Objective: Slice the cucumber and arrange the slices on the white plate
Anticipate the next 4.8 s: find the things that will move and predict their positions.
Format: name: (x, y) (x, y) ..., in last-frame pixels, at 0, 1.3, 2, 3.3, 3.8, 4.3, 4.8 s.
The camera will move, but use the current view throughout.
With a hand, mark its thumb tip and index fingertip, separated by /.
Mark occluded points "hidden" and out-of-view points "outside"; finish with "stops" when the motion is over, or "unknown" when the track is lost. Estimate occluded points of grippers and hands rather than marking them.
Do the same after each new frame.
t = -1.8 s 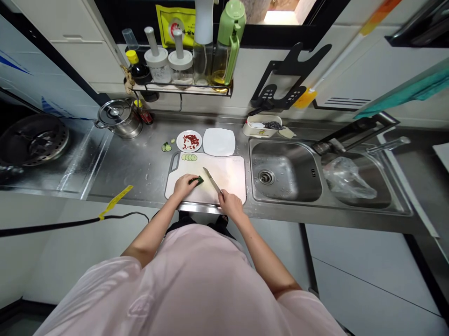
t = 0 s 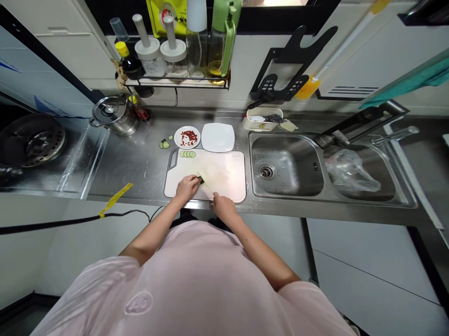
kitchen knife: (206, 185) (200, 177) (200, 175) (203, 179) (203, 179) (201, 175) (205, 181)
right hand: (217, 200)/(215, 199) (209, 188)/(208, 187) (208, 187)/(207, 187) (212, 191)/(211, 192) (212, 192)/(212, 193) (209, 187)/(208, 188) (215, 195)/(214, 195)

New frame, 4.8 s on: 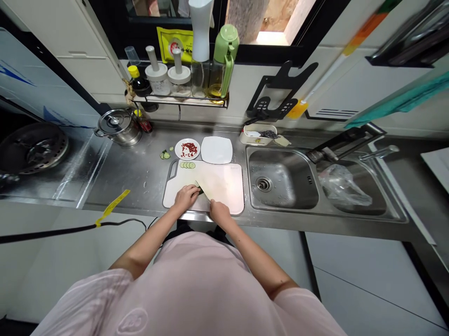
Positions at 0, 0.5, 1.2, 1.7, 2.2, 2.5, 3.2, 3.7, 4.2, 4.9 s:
kitchen knife: (203, 191) (198, 183) (201, 187) (199, 186) (205, 193) (209, 198) (212, 190) (212, 192) (215, 196) (216, 192)
cucumber: (196, 192) (196, 192) (196, 193) (196, 195) (196, 196) (196, 196) (192, 192) (186, 194) stops
cucumber slice: hidden hidden hidden hidden hidden hidden (214, 187) (211, 187) (210, 188) (193, 165)
left hand: (198, 193)/(201, 191) (198, 193)/(201, 191) (198, 193)/(201, 191) (198, 192)/(201, 191) (198, 192)/(200, 190) (198, 191)/(200, 189) (194, 185)/(196, 183) (203, 183)/(203, 177) (210, 188)/(213, 187) (192, 166)/(192, 162)
right hand: (213, 206)/(212, 206) (206, 195)/(205, 194) (211, 201)/(209, 201) (209, 199)/(207, 197) (215, 208)/(214, 207) (218, 212)/(217, 211) (221, 207)/(221, 198) (221, 206)/(222, 195) (221, 208)/(221, 197) (225, 207)/(225, 197)

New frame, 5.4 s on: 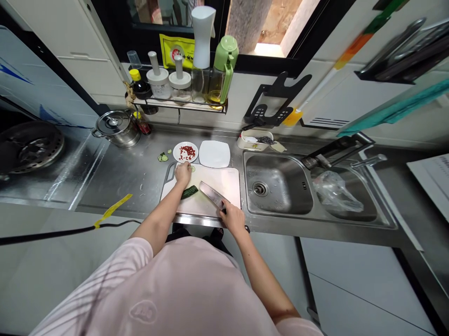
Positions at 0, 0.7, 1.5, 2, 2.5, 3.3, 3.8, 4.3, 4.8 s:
kitchen knife: (213, 196) (212, 194) (211, 193) (206, 197) (202, 196) (202, 197) (202, 198) (199, 193) (199, 192)
cucumber: (188, 192) (188, 192) (190, 202) (194, 205) (197, 202) stops
left hand: (190, 168)/(191, 166) (187, 174)/(188, 172) (193, 192)/(192, 191) (195, 196)/(197, 194) stops
right hand: (222, 211)/(222, 202) (221, 209)/(221, 201) (220, 209)/(219, 203) (214, 210)/(213, 209) (210, 211)/(210, 210) (210, 213)/(210, 213) (211, 214)/(210, 213) (208, 208)/(207, 207) (207, 206)/(206, 207)

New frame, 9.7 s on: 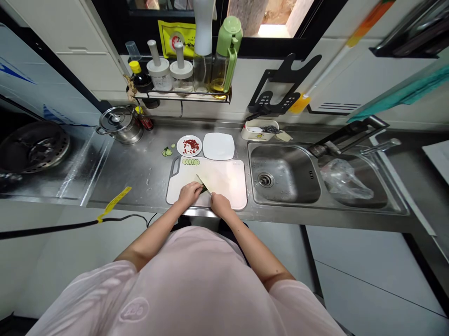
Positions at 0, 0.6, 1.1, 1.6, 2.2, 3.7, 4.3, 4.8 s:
kitchen knife: (204, 185) (205, 186) (211, 194) (214, 187) (212, 184) (217, 186) stops
cucumber slice: hidden hidden hidden hidden (212, 180) (198, 169) (199, 163) (199, 162)
left hand: (202, 189)/(204, 188) (201, 188)/(204, 187) (201, 188)/(203, 186) (198, 184)/(201, 183) (194, 177)/(195, 175) (196, 169)/(196, 167) (196, 162)/(197, 159) (196, 162)/(198, 159)
right hand: (213, 199)/(213, 199) (214, 200)/(213, 199) (219, 205)/(219, 207) (221, 202)/(221, 199) (220, 199)/(221, 191) (226, 199)/(227, 194) stops

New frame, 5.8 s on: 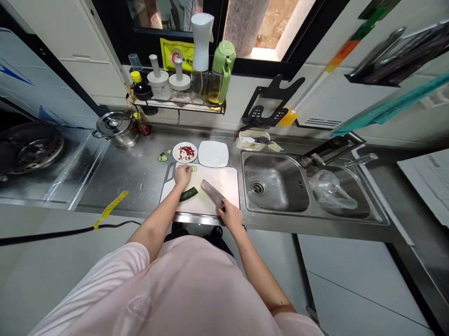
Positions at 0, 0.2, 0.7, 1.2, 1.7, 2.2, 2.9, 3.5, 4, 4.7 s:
kitchen knife: (213, 194) (213, 193) (211, 192) (212, 193) (211, 192) (202, 195) (200, 194) (201, 198) (200, 194) (199, 194)
left hand: (190, 169)/(190, 169) (189, 174)/(188, 174) (188, 185)/(189, 185) (192, 190)/(192, 191) (195, 196)/(194, 193) (196, 199)/(198, 196) stops
right hand: (221, 208)/(222, 202) (220, 207)/(221, 200) (219, 206)/(220, 200) (219, 206)/(220, 200) (219, 206)/(218, 202) (211, 208)/(211, 209) (209, 209)/(209, 210) (210, 214)/(210, 213) (209, 210)/(208, 209) (209, 210)/(208, 210)

